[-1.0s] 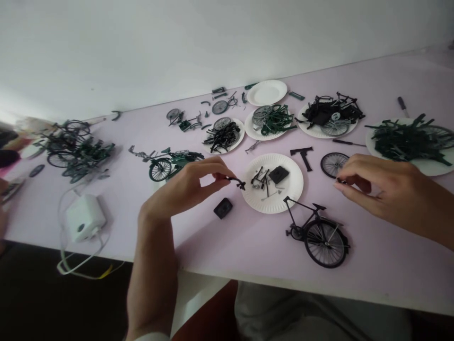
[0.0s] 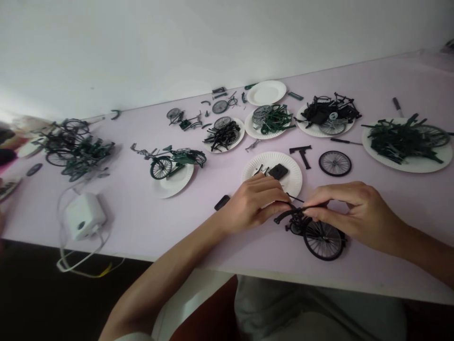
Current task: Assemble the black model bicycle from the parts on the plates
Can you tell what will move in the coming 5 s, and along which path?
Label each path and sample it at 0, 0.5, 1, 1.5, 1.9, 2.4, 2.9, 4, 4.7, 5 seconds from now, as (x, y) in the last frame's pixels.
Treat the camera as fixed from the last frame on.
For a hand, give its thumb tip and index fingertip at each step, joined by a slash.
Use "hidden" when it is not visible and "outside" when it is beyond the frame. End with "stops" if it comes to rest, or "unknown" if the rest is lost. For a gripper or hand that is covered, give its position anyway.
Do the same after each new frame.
black model front fork: (296, 212) (298, 211) (297, 212) (302, 232) (304, 224) (243, 160) (230, 149) (237, 152) stops
small black fork bracket: (292, 207) (293, 206) (292, 207) (301, 229) (276, 200) (245, 163) (227, 153) (235, 154) stops
left hand: (292, 209)/(290, 206) (293, 209)/(285, 204) (294, 208)/(283, 201) (299, 232)/(303, 214) (302, 230)/(307, 226) (239, 162)/(247, 160) (227, 153)/(229, 133) (231, 155)/(243, 153) stops
right hand: (304, 212)/(303, 214) (302, 215)/(298, 214) (303, 215)/(301, 216) (305, 233)/(307, 232) (306, 222)/(311, 222) (318, 190)/(319, 195) (298, 180)/(283, 171) (248, 180)/(246, 182) (253, 174)/(252, 185) (257, 173)/(254, 184)

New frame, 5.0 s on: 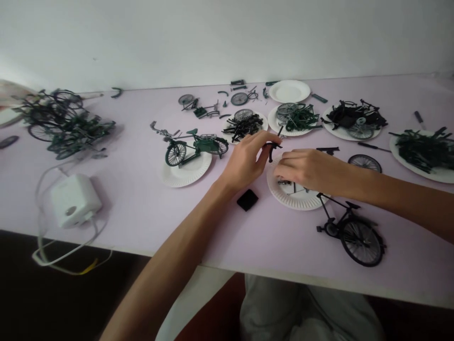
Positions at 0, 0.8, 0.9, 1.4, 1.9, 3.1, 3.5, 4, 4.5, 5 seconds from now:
black model front fork: (274, 145) (299, 153) (318, 160) (363, 188) (368, 195) (360, 198) (363, 200) (370, 203) (374, 209) (365, 206)
small black fork bracket: (277, 146) (302, 155) (322, 161) (369, 189) (373, 198) (366, 202) (369, 204) hidden hidden hidden
left hand: (267, 146)/(281, 146) (293, 153)/(297, 154) (310, 159)/(314, 160) (351, 188)/(359, 191) (357, 195)/(368, 198) (351, 197)/(357, 201) (354, 202)/(361, 204) (361, 208)/(370, 208) (364, 213)/(371, 217) (352, 207)/(360, 209)
right hand: (290, 168)/(284, 181) (367, 184)/(372, 176) (373, 180)/(384, 170) (383, 177)/(404, 168) (383, 193)/(408, 183) (371, 200)/(395, 187) (375, 202)/(403, 187) (381, 209)/(418, 192) (389, 212)/(436, 209) (376, 208)/(406, 197)

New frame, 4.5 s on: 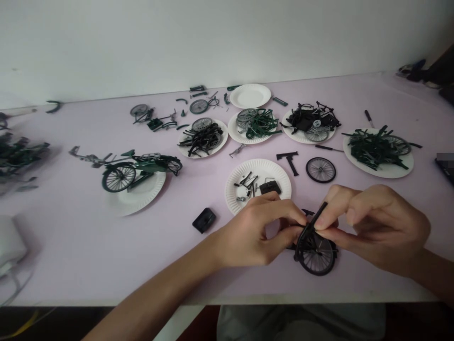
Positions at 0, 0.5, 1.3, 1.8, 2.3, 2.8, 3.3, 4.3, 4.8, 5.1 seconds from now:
black model front fork: (309, 227) (305, 222) (302, 213) (303, 214) (303, 215) (304, 217) (293, 194) (284, 189) stops
small black fork bracket: hidden hidden (307, 216) (307, 217) (307, 218) (308, 220) (297, 196) (289, 190) stops
small black-handled screwdriver: (328, 148) (328, 148) (328, 148) (328, 148) (328, 148) (328, 148) (334, 151) (321, 189) (318, 192) (318, 194)
left hand: (304, 229)/(309, 234) (296, 222)/(303, 224) (297, 216)/(302, 216) (298, 217)/(305, 219) (297, 217)/(304, 220) (296, 217)/(306, 223) (287, 194)/(290, 196) (280, 191)/(271, 206) (279, 194)/(269, 210) (279, 195)/(271, 209)
right hand: (322, 229)/(350, 231) (317, 222)/(330, 216) (313, 213)/(319, 205) (313, 213)/(318, 206) (312, 215)/(316, 210) (315, 218)/(316, 218) (333, 158)/(326, 157) (330, 191)/(326, 192) (322, 195)/(318, 195) (320, 198)/(316, 198)

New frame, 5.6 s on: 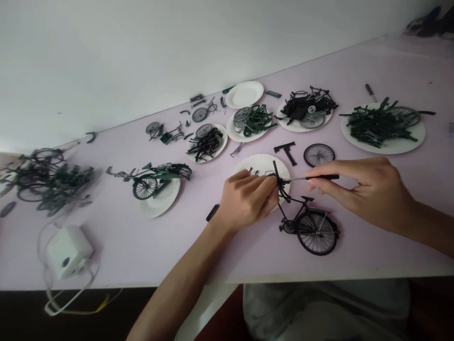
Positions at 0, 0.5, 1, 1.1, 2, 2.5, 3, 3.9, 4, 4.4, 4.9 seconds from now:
black model front fork: (279, 181) (279, 181) (279, 182) (279, 182) (281, 186) (286, 189) (289, 194) (291, 190) (290, 185) (290, 189) (228, 149)
small black fork bracket: (284, 182) (284, 182) (284, 183) (284, 183) (285, 185) (291, 189) (294, 194) (296, 191) (295, 187) (295, 192) (232, 148)
small black-handled screwdriver: (316, 177) (315, 179) (315, 179) (315, 179) (311, 180) (309, 186) (310, 192) (306, 190) (305, 187) (303, 191) (307, 180)
left hand: (275, 184)/(268, 198) (274, 184)/(267, 199) (274, 185)/(267, 199) (274, 185)/(266, 199) (277, 188)/(268, 203) (276, 190)/(272, 207) (276, 192)/(270, 210) (277, 186)/(280, 189) (277, 185)/(279, 190) (277, 188)/(280, 196) (221, 156)/(228, 161)
right hand: (309, 181)/(306, 182) (309, 181)/(305, 183) (310, 182)/(305, 185) (310, 181)/(305, 185) (304, 186)/(309, 183) (308, 182)/(327, 200) (309, 197)/(322, 206) (302, 184)/(322, 213) (303, 184)/(317, 206) (302, 186)/(319, 212) (309, 164)/(314, 181)

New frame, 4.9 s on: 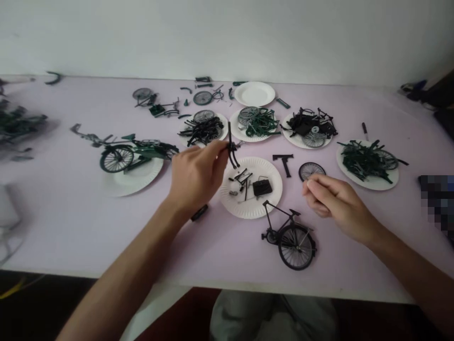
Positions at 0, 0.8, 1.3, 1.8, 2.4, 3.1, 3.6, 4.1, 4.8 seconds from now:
black model bicycle frame with rear wheel: (289, 236) (289, 236) (289, 236) (289, 236) (288, 236) (289, 238) (289, 221) stops
black model front fork: (231, 147) (191, 137) (191, 153) (212, 164) (228, 162) (239, 180) (259, 191) (262, 193) (262, 189)
small black fork bracket: (235, 147) (193, 135) (192, 151) (214, 161) (229, 159) (241, 179) (260, 189) (263, 190) (264, 187)
small black-handled screwdriver: (300, 197) (304, 184) (300, 193) (299, 184) (294, 182) stops
left hand: (223, 151)/(227, 158) (193, 135)/(205, 146) (192, 165)/(218, 149) (213, 170)/(230, 138) (233, 169)/(242, 162) (236, 171)/(254, 176) (260, 186)/(261, 186) (262, 192)/(264, 185) (262, 190)/(262, 184)
right hand: (307, 183)/(306, 200) (294, 185)/(292, 185) (289, 189)/(291, 192) (294, 182)/(291, 178) (280, 215)/(274, 208) (288, 212)/(274, 199) (295, 200)/(287, 188) (291, 202)/(282, 190) (292, 202)/(284, 189)

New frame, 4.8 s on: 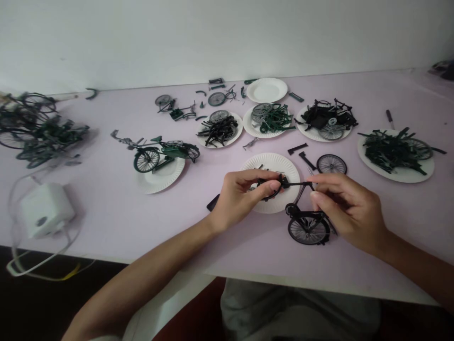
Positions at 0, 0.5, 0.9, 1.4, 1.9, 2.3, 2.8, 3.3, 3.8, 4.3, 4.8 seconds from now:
black model bicycle frame with rear wheel: (307, 216) (301, 245) (304, 257) (305, 251) (305, 250) (304, 251) (306, 251) (303, 246) (297, 236) stops
black model front fork: (283, 183) (287, 209) (284, 218) (285, 212) (279, 222) (282, 217) (285, 212) (286, 207) (287, 198) stops
small black fork bracket: (284, 181) (289, 206) (287, 214) (287, 209) (287, 209) (287, 209) (287, 208) (287, 203) (288, 195) stops
small grey cap part: hidden hidden hidden hidden hidden hidden (307, 191) (314, 187) (318, 188) (313, 192) (312, 191)
left hand: (284, 184)/(282, 178) (277, 193)/(286, 198) (257, 185)/(254, 183) (259, 187)/(264, 183) (292, 212)/(301, 206) (294, 218)/(305, 216) (282, 228)/(272, 207) (282, 208)/(278, 206) (277, 201)/(278, 199) (281, 203)/(280, 202) (280, 201)/(280, 201)
right hand: (314, 196)/(305, 182) (301, 206)/(298, 210) (295, 214)/(294, 219) (297, 206)/(294, 209) (301, 208)/(297, 196) (307, 203)/(298, 200) (307, 195)/(297, 190) (313, 194)/(309, 193) (311, 194)/(309, 197) (307, 198)/(306, 203) (308, 196)/(305, 201)

